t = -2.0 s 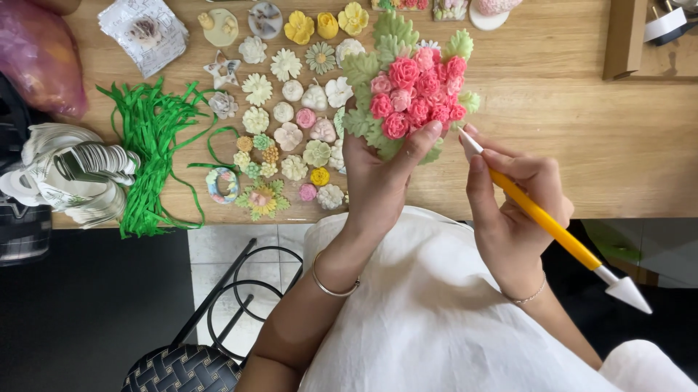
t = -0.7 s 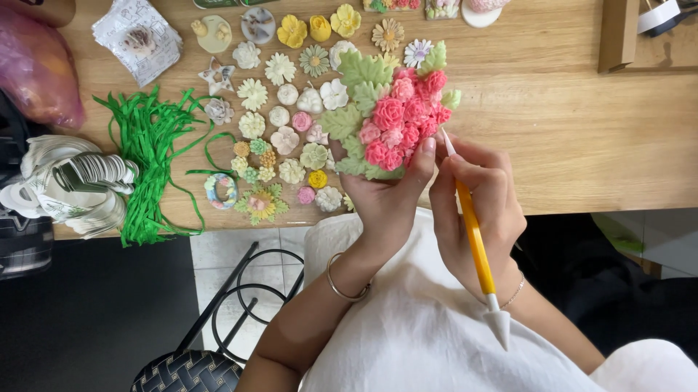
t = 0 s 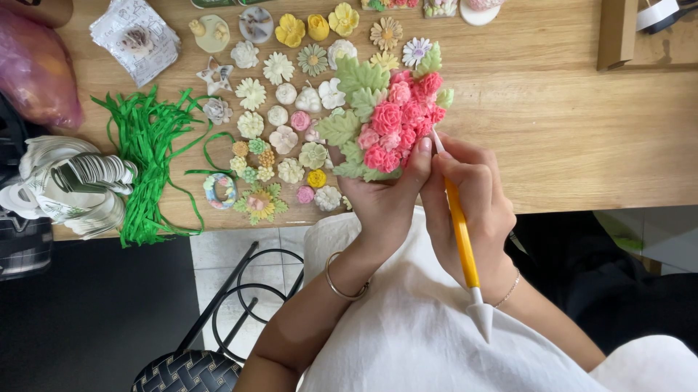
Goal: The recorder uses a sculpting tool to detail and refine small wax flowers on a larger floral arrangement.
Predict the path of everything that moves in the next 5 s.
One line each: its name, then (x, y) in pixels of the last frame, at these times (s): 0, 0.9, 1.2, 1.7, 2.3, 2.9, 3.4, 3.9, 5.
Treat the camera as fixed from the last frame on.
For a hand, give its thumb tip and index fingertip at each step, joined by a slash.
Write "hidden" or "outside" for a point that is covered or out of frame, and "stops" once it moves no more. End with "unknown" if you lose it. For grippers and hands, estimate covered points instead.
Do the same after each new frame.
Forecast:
left hand: (423, 144)/(379, 117) (421, 144)/(401, 126) (419, 144)/(402, 127) (419, 144)/(404, 127) stops

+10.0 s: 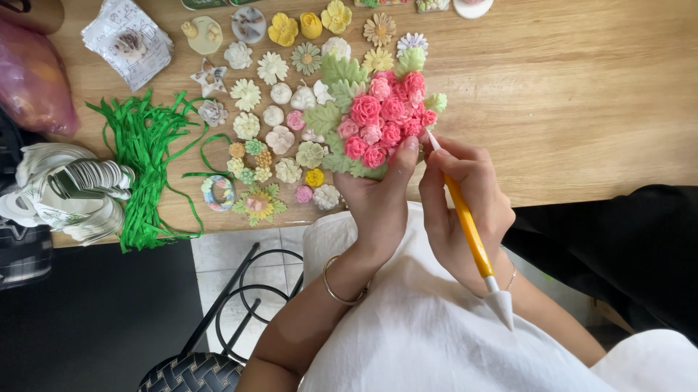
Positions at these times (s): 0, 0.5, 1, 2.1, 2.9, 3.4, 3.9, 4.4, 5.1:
pink wax rose arrangement with green leaves: (374, 113) (378, 111) (383, 111) (388, 92) (406, 96) (406, 94) (410, 95) (409, 95) (414, 99)
yellow sculpting tool with white tips: (470, 230) (532, 215) (542, 210) (495, 199) (532, 216) (518, 218) (527, 219) (549, 230) (580, 172)
left hand: (410, 141)/(400, 129) (407, 142)/(389, 116) (413, 145)/(398, 121) (352, 121)/(383, 94) (383, 121)/(390, 91) (391, 125)/(393, 90) (397, 127)/(396, 92) (393, 126)/(392, 94) (392, 133)/(388, 95)
right hand: (430, 161)/(443, 158) (448, 160)/(466, 163) (453, 159)/(473, 162) (424, 201)/(432, 193) (443, 150)/(463, 142) (438, 149)/(450, 143) (443, 147)/(456, 141) (454, 151)/(473, 149) (478, 154)/(485, 140)

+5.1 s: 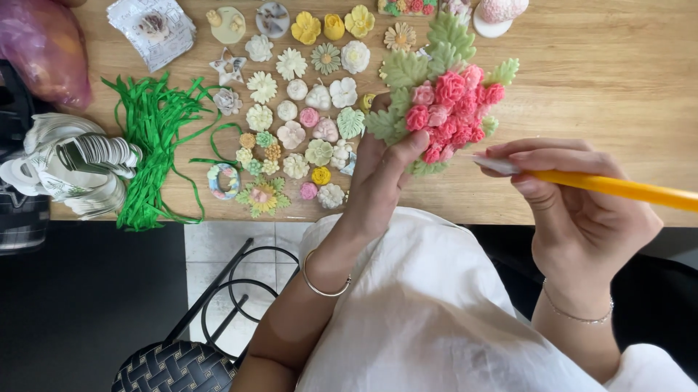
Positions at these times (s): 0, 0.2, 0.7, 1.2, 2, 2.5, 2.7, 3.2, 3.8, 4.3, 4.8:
pink wax rose arrangement with green leaves: (444, 102) (448, 104) (448, 104) (445, 100) (444, 101) (441, 96) (438, 94) (434, 94) stops
yellow sculpting tool with white tips: (616, 187) (591, 222) (581, 224) (572, 232) (581, 219) (548, 232) (517, 243) (519, 239) (487, 240) (452, 277) (548, 237)
left hand: (419, 135)/(416, 97) (427, 138)/(427, 103) (427, 140)/(427, 100) (429, 138)/(425, 108) (426, 144)/(421, 104) (424, 133)/(423, 98) (421, 129)/(418, 96) (409, 125)/(415, 93) (413, 126)/(418, 96) (396, 123)/(400, 101) (398, 124)/(415, 98)
right hand: (511, 161)/(519, 148) (495, 159)/(503, 157) (486, 161)/(498, 157) (473, 171)/(488, 168) (479, 162)/(495, 158) (464, 161)/(481, 161) (459, 163)/(471, 154) (461, 159)/(475, 158) (452, 161)/(462, 155) (426, 191)/(430, 186) (467, 161)/(487, 155)

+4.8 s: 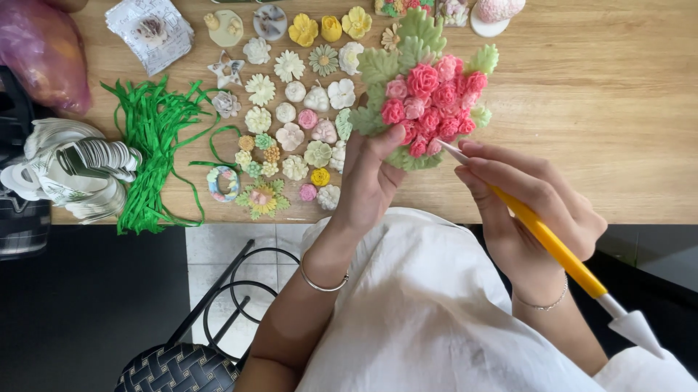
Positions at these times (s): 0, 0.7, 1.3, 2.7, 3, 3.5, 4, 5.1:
pink wax rose arrangement with green leaves: (425, 96) (431, 99) (422, 96) (441, 102) (443, 106) (432, 98) stops
yellow sculpting tool with white tips: (543, 237) (528, 232) (524, 269) (518, 241) (523, 239) (426, 285) (506, 232) (475, 282)
left hand: (394, 126)/(410, 99) (408, 139)/(405, 97) (393, 132)/(398, 97) (415, 142)/(418, 99) (415, 143)/(422, 102) (400, 127)/(405, 118) (405, 131)/(414, 99) (397, 125)/(399, 104)
right hand: (462, 163)/(481, 156) (452, 163)/(462, 157) (457, 170)/(475, 169) (451, 163)/(461, 153) (451, 159)/(464, 156) (403, 228)/(392, 213) (450, 161)/(457, 156) (418, 227)/(412, 220)

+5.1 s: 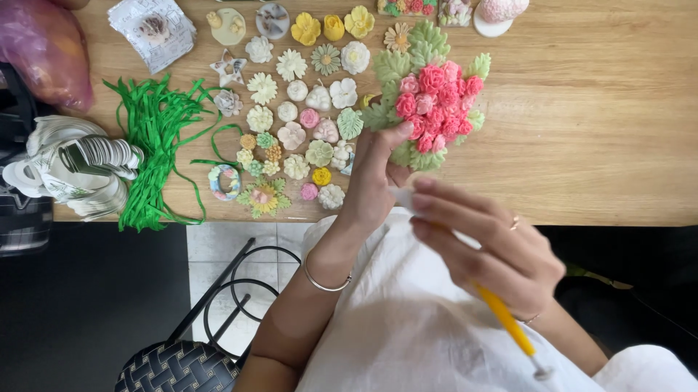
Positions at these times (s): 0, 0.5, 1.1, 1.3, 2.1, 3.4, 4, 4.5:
pink wax rose arrangement with green leaves: (431, 98) (435, 98) (422, 91) (422, 93) (421, 111) (432, 129) (430, 130) (501, 216)
yellow sculpting tool with white tips: (474, 283) (500, 237) (480, 235) (502, 244) (608, 193) (482, 218) (543, 220) outside
left hand: (397, 125)/(400, 104) (416, 133)/(416, 97) (414, 128)/(406, 91) (407, 125)/(403, 90) (379, 99)/(406, 97) (414, 98)/(437, 106) (413, 97)/(433, 103) (465, 131)/(508, 141)
right hand: (418, 228)/(412, 220) (453, 164)/(452, 160) (452, 165)/(445, 163) (454, 171)/(451, 171) (530, 178)/(569, 178) (434, 168)/(443, 156) (484, 156)/(505, 151) outside/(683, 167)

